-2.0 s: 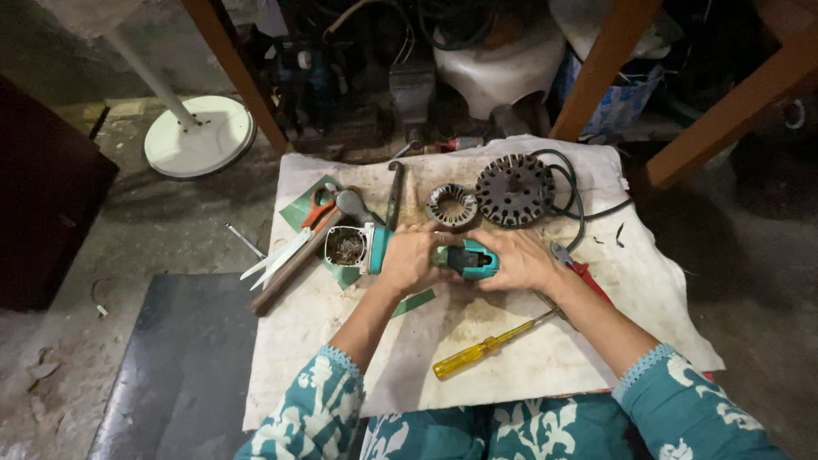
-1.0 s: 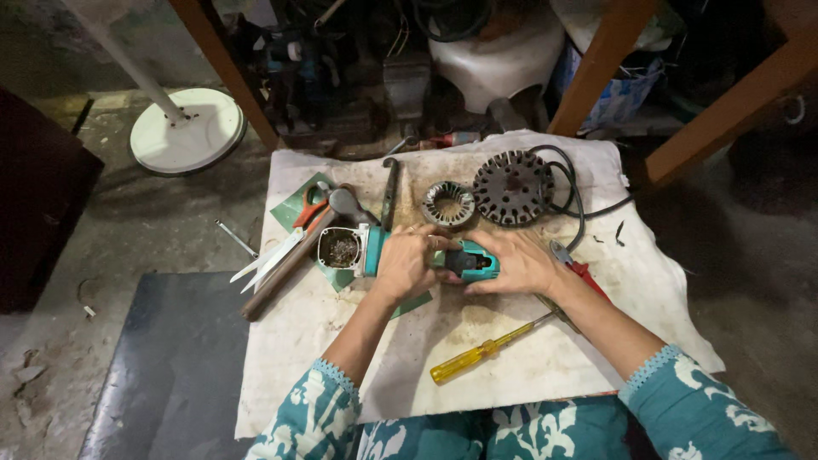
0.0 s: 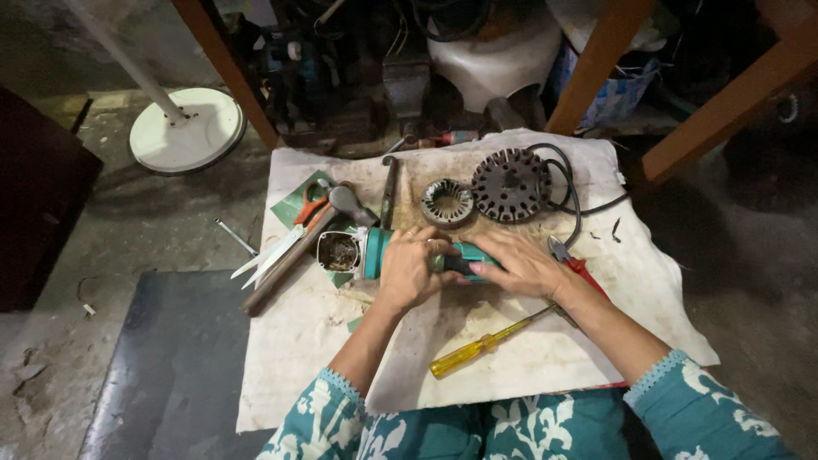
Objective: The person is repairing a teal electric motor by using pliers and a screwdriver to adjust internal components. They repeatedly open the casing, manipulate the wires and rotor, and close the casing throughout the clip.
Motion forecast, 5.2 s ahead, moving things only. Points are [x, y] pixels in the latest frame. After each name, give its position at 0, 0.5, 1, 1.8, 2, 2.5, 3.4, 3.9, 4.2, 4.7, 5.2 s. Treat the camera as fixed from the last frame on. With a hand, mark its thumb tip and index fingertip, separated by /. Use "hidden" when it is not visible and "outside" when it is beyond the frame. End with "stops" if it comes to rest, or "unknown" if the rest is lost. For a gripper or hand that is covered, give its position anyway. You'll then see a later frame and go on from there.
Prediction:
large yellow-handled screwdriver: [488, 341] [488, 341] [488, 341] [488, 341] [488, 341] [488, 341] [488, 341] [483, 355] [497, 343] [563, 269] [554, 230]
left hand: [461, 281]/[455, 256] [464, 279]/[453, 253] [466, 275]/[452, 250] [445, 286]/[447, 230] [454, 285]/[447, 236] [452, 279]/[451, 241] [432, 298]/[429, 240] [442, 293]/[442, 237] [446, 288]/[422, 251] [461, 277]/[426, 248] [451, 270]/[422, 251]
right hand: [474, 268]/[468, 240] [468, 257]/[469, 242] [470, 249]/[473, 244] [475, 245]/[483, 251] [476, 245]/[481, 247] [481, 291]/[487, 261] [501, 290]/[528, 254] [466, 338]/[495, 332] [484, 323]/[493, 303] [524, 266]/[512, 255] [517, 244]/[498, 243]

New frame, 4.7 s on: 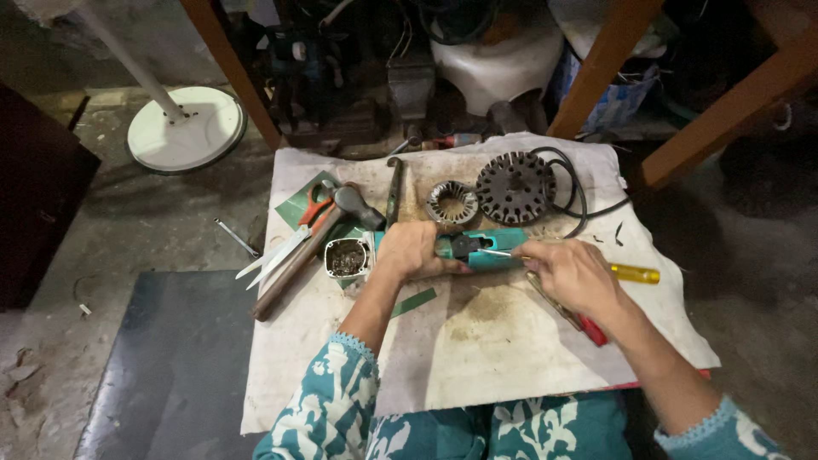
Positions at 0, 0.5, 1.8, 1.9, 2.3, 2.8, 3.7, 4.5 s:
large yellow-handled screwdriver: [570, 264] [561, 226] [555, 217] [553, 215] [550, 229] [551, 248] [544, 229] [545, 230]
left hand: [467, 273]/[432, 245] [457, 266]/[427, 247] [459, 264]/[458, 230] [462, 265]/[435, 246] [459, 263]/[459, 230] [460, 265]/[454, 236] [475, 278]/[432, 252] [467, 273]/[461, 228]
right hand: [530, 262]/[517, 251] [523, 241]/[503, 239] [517, 235]/[507, 235] [513, 235]/[503, 235] [513, 242]/[504, 242] [528, 257]/[502, 250] [495, 249]/[503, 237] [498, 255]/[510, 237]

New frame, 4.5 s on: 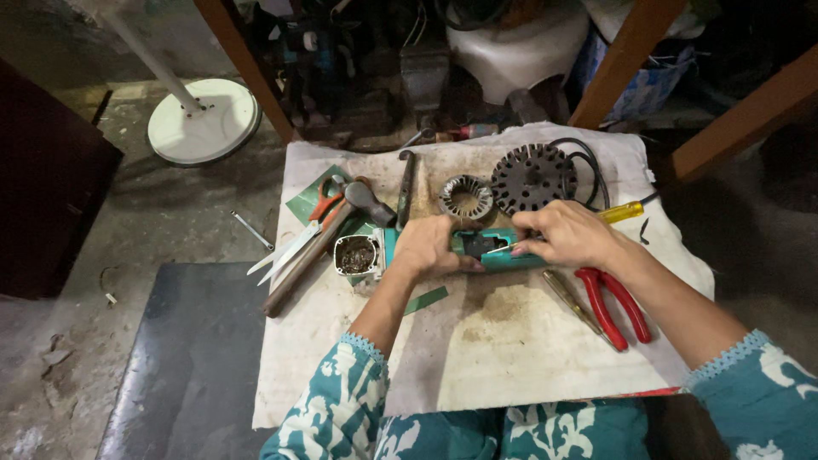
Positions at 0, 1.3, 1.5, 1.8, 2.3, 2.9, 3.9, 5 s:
large yellow-handled screwdriver: [566, 230] [558, 313] [538, 332] [534, 333] [514, 337] [521, 307] [543, 318] [537, 315]
left hand: [483, 273]/[477, 226] [482, 275]/[455, 241] [487, 267]/[471, 224] [485, 271]/[471, 225] [486, 273]/[467, 231] [488, 261]/[459, 231] [478, 263]/[470, 235] [477, 262]/[471, 235]
right hand: [516, 254]/[528, 236] [539, 304]/[532, 278] [517, 322]/[511, 293] [514, 315]/[509, 293] [501, 315]/[504, 288] [501, 293]/[495, 265] [537, 288]/[536, 260] [498, 271]/[498, 254]

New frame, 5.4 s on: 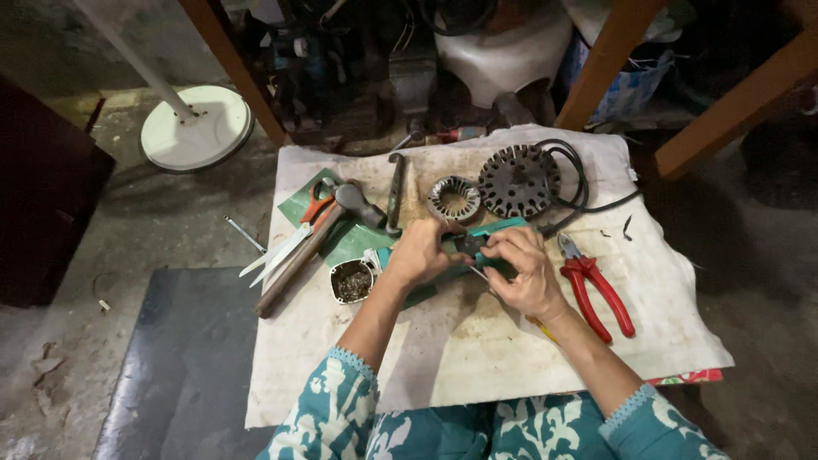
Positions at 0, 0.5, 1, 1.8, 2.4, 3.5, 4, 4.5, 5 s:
large yellow-handled screwdriver: [524, 312] [524, 312] [524, 312] [524, 312] [524, 312] [524, 312] [524, 312] [526, 322] [575, 247]
left hand: [468, 262]/[460, 230] [462, 265]/[460, 232] [466, 258]/[458, 243] [463, 259]/[457, 224] [467, 251]/[453, 221] [465, 250]/[453, 221] [458, 251]/[453, 221] [457, 244]/[452, 237] [459, 254]/[455, 226]
right hand: [489, 272]/[488, 255] [491, 271]/[490, 242] [491, 272]/[489, 244] [489, 270]/[491, 246] [490, 268]/[492, 246] [487, 267]/[494, 247] [491, 271]/[490, 243] [528, 347]/[535, 321] [615, 244]/[592, 232]

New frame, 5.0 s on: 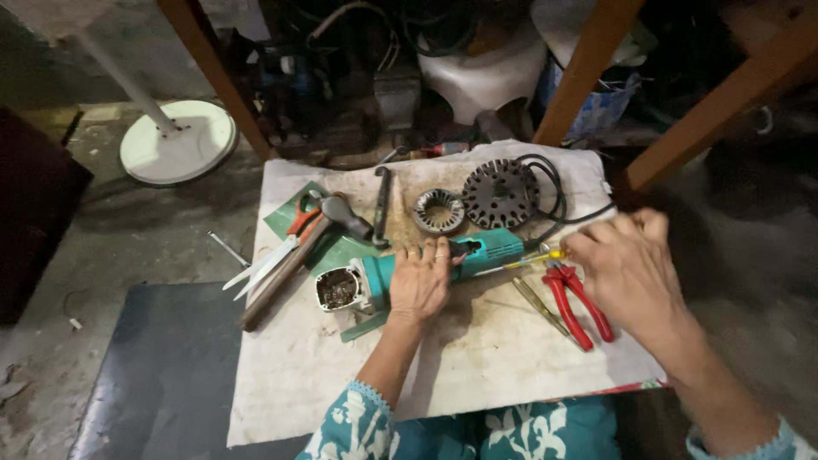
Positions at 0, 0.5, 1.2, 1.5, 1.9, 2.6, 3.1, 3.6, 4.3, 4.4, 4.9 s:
large yellow-handled screwdriver: [552, 256] [524, 216] [485, 233] [510, 232] [517, 269] [517, 318] [509, 314] stops
left hand: [443, 264]/[439, 236] [444, 262]/[438, 235] [441, 261]/[437, 233] [444, 264]/[439, 236] [440, 262]/[436, 236] [464, 276]/[441, 238] [460, 270]/[441, 248] [456, 264]/[444, 246] [455, 294]/[427, 247] [460, 295]/[432, 244] [449, 293]/[437, 237]
right hand: [589, 252]/[568, 241] [555, 211]/[532, 205] [500, 223]/[511, 229] [525, 233]/[526, 234] [543, 280]/[538, 272] [539, 323]/[541, 308] [484, 243]/[481, 228] [479, 254]/[476, 227] [476, 285]/[467, 230] [475, 288]/[467, 236] [466, 291]/[471, 242]

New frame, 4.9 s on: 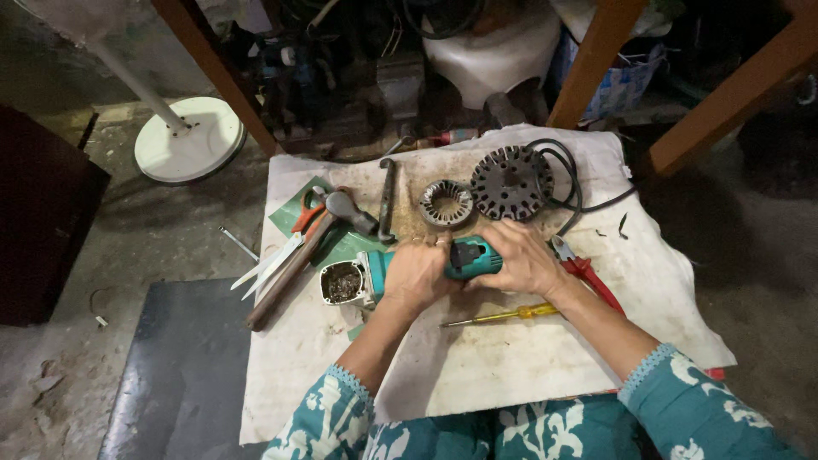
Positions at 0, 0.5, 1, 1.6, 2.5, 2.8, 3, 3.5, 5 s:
red-handled cutting pliers: [584, 275] [584, 275] [584, 275] [576, 279] [535, 302] [547, 295] [571, 297] [600, 289] [535, 313]
left hand: [457, 287]/[443, 230] [448, 295]/[421, 259] [449, 301]/[423, 263] [459, 290]/[445, 237] [456, 290]/[443, 240] [455, 289]/[441, 241] [455, 289]/[444, 232] [455, 290]/[440, 235] [462, 294]/[441, 239]
right hand: [474, 286]/[478, 235] [467, 291]/[474, 239] [465, 286]/[471, 241] [557, 302]/[598, 265] [507, 319]/[544, 289] [527, 307]/[542, 294] [579, 292]/[556, 288] [579, 294]/[581, 277] [529, 318]/[526, 286]

